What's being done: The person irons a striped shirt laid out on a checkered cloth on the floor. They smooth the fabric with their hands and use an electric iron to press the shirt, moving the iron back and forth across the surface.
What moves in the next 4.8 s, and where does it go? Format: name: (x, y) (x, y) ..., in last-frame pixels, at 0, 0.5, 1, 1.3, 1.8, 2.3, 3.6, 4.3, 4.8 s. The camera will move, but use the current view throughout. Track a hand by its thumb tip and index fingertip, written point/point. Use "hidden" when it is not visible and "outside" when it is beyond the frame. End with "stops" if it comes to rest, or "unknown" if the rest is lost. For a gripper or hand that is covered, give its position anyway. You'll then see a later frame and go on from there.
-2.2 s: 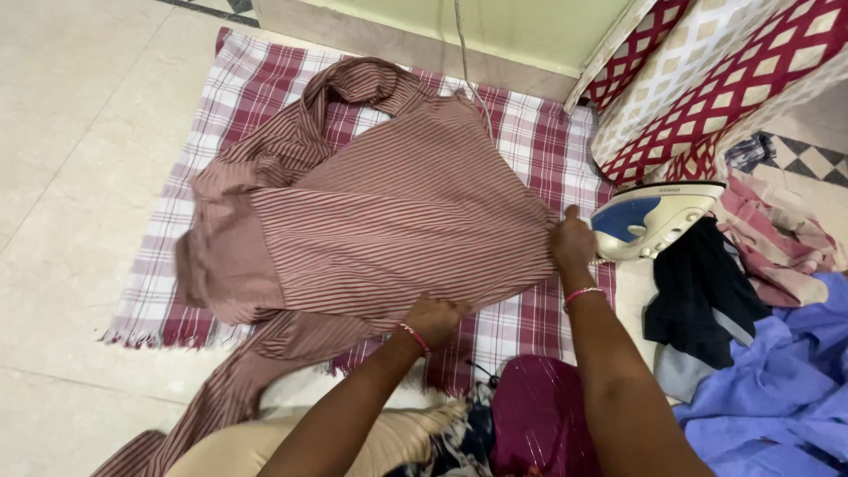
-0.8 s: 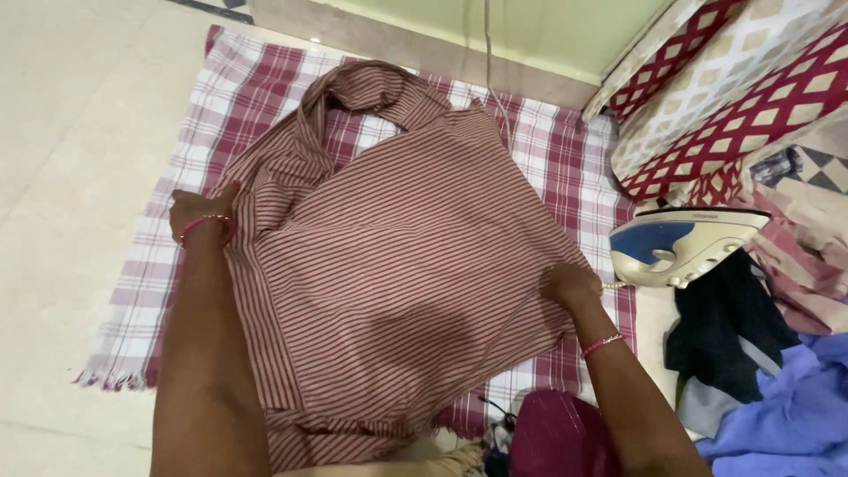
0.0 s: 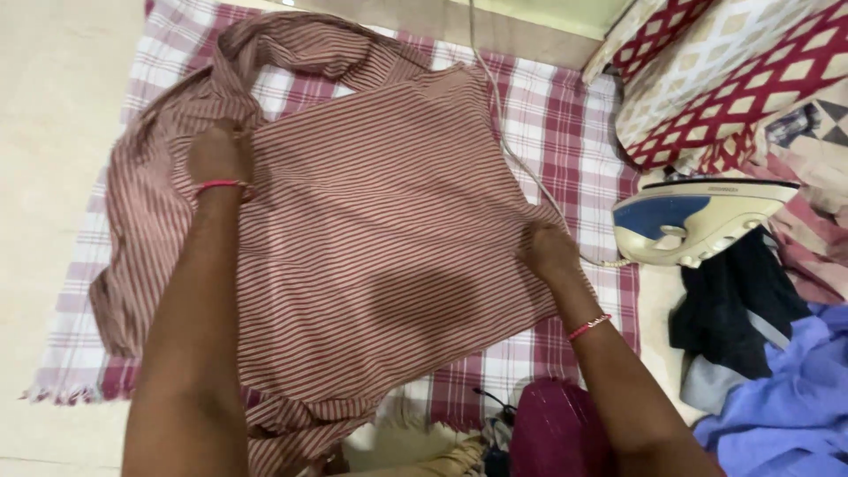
maroon striped shirt: (344, 225) (348, 220) (335, 221) (332, 213) (330, 218) (328, 227) (324, 222) (348, 224) (356, 225)
left hand: (246, 137)/(232, 130) (425, 206)/(400, 159) (418, 205)/(389, 164) (416, 201)/(383, 165) (415, 201)/(381, 166) (414, 199)/(381, 166) (402, 192)/(391, 176) (409, 244)/(376, 202) (387, 314)/(318, 257)
right hand: (512, 252)/(534, 229) (470, 247)/(479, 208) (503, 170)/(518, 169) (468, 167)/(512, 141) (463, 124)/(475, 122) (477, 136)/(484, 118) (494, 147)/(517, 110) (488, 203)/(502, 170) (465, 242)/(482, 209)

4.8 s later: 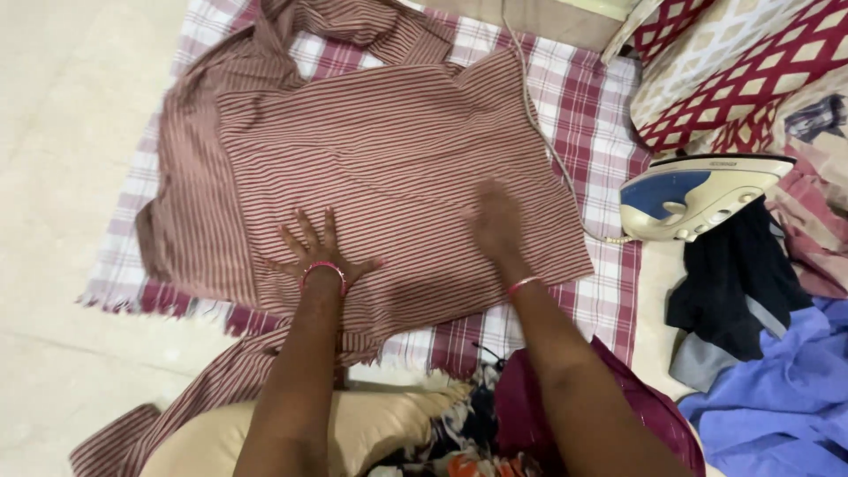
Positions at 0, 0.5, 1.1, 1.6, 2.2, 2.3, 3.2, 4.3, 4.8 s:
maroon striped shirt: (364, 186) (361, 192) (351, 211) (345, 210) (361, 210) (360, 205) (341, 181) (358, 191) (353, 196)
left hand: (385, 268)/(327, 211) (360, 337)/(352, 304) (359, 307)/(335, 310) (339, 329)/(306, 242) (341, 231)/(323, 198) (336, 232)/(308, 202) (322, 171)/(281, 146) (365, 219)/(332, 186) (334, 299)/(279, 229)
right hand: (465, 213)/(483, 184) (413, 269)/(422, 224) (477, 233)/(509, 206) (423, 266)/(437, 223) (359, 269)/(347, 235) (356, 251)/(347, 220) (422, 137)/(432, 103) (502, 202)/(520, 172) (558, 206)/(575, 188)

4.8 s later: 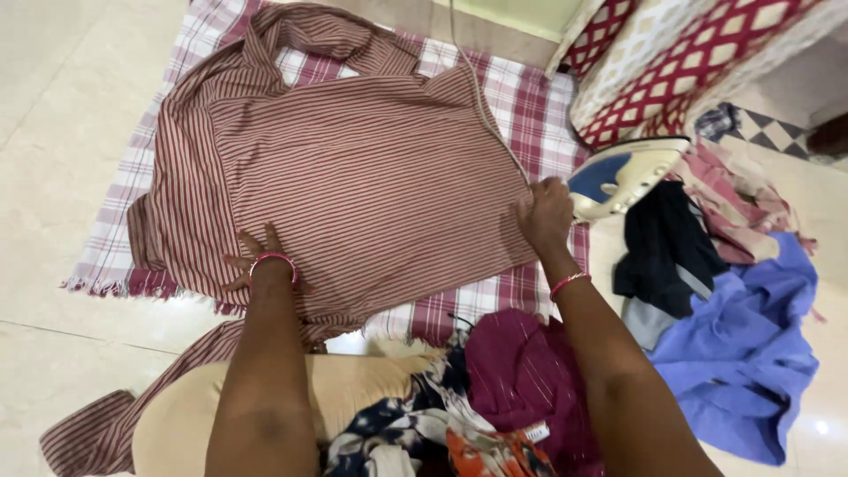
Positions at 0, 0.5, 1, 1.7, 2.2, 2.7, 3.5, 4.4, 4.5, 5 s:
white and blue electric iron: (623, 176) (614, 154) (623, 164) (523, 166) (407, 223) (419, 222) (376, 218) (391, 224) (378, 229) (361, 251)
left hand: (317, 288)/(266, 224) (297, 281)/(282, 223) (296, 289)/(277, 247) (319, 272)/(304, 239) (325, 279)/(310, 234) (328, 277)/(312, 242) (305, 199)/(336, 201) (365, 208)/(352, 208) (380, 209)/(363, 210) (395, 220)/(378, 214)
right hand: (518, 201)/(532, 185) (578, 198)/(639, 202) (583, 181)/(607, 174) (531, 173)/(542, 156) (419, 224)/(427, 197) (443, 232)/(448, 215) (411, 229)/(411, 212) (405, 220)/(412, 220) (397, 219)/(405, 225) (380, 268)/(397, 239)

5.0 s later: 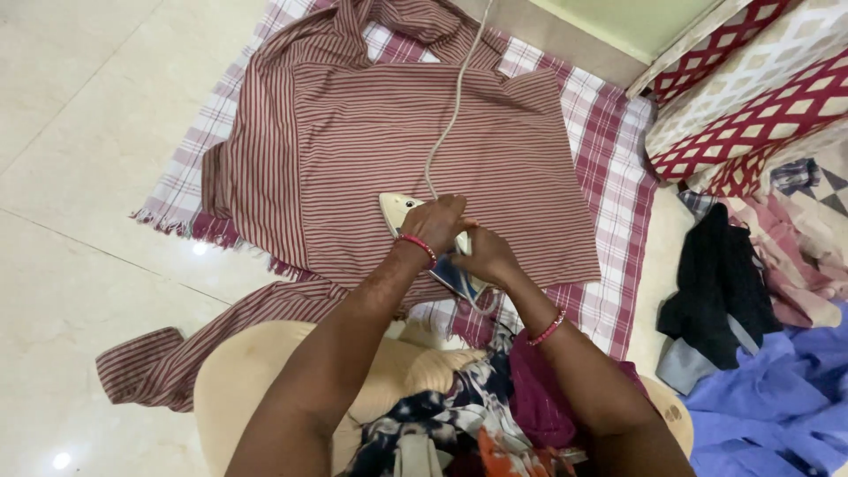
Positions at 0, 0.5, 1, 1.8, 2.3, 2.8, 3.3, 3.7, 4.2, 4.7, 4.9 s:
white and blue electric iron: (431, 242) (428, 236) (396, 244) (355, 236) (325, 228) (318, 224) (314, 213) (320, 207) (304, 198) (282, 172) (282, 164)
left hand: (478, 219)/(459, 210) (254, 137)/(252, 142) (245, 190)/(208, 215) (261, 205)/(227, 199) (245, 213)/(228, 204) (219, 201)/(223, 204) (209, 189)/(203, 198) (230, 208)/(201, 198) (248, 210)/(228, 215) (239, 211)/(227, 213) (239, 212)/(227, 213)
right hand: (447, 263)/(465, 237) (432, 234)/(447, 215) (404, 247)/(407, 215) (364, 241)/(361, 207) (331, 229)/(329, 198) (328, 220)/(330, 189) (318, 204)/(334, 180) (337, 217)/(344, 181) (319, 197)/(325, 169) (285, 167)/(301, 144) (281, 157)/(301, 139)

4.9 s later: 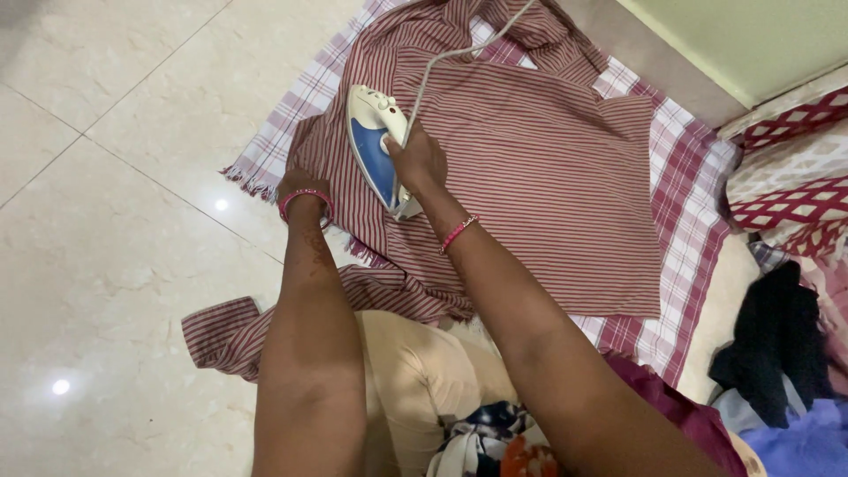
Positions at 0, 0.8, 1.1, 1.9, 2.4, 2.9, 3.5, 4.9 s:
maroon striped shirt: (486, 180) (482, 184) (484, 182) (487, 180) (491, 177) (510, 193) (509, 203) (494, 185)
white and blue electric iron: (382, 147) (390, 116) (397, 147) (437, 237) (482, 258) (469, 249) (478, 258) (528, 272)
left hand: (320, 184)/(307, 183) (318, 179)/(311, 181) (314, 181)/(309, 184) (317, 180)/(309, 183) (332, 182)/(320, 206) (332, 290)/(315, 301) (285, 390)/(282, 382) (453, 320)/(450, 311)
right hand: (385, 140)/(404, 126) (394, 103)/(411, 88) (404, 142)/(415, 119) (463, 245)/(452, 205) (509, 269)/(499, 233) (477, 249)/(475, 215) (483, 256)/(485, 227) (624, 294)/(637, 296)

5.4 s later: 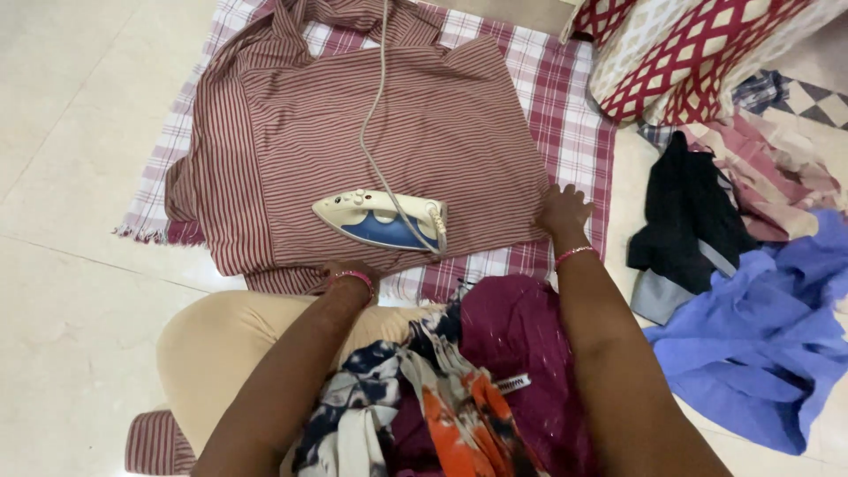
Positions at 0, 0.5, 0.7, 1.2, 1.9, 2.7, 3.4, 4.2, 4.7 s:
maroon striped shirt: (364, 159) (360, 157) (360, 157) (360, 157) (351, 159) (343, 150) (361, 157) (371, 175) (371, 175)
white and blue electric iron: (384, 221) (384, 221) (384, 221) (371, 216) (404, 228) (346, 232) (349, 229) (413, 236) (420, 236)
left hand: (364, 293)/(364, 283) (389, 282)/(385, 280) (382, 313)/(379, 306) (225, 223)/(196, 233) (208, 245)/(179, 227) (361, 233)/(351, 207) (357, 229)/(348, 209) (431, 231)/(419, 208) (401, 239)/(401, 215)
right hand: (536, 221)/(555, 191) (463, 228)/(472, 196) (431, 225)/(443, 186) (392, 217)/(393, 196) (437, 222)/(426, 208) (497, 197)/(522, 179) (550, 215)/(562, 209) (560, 313)/(569, 309) (705, 318)/(716, 321)

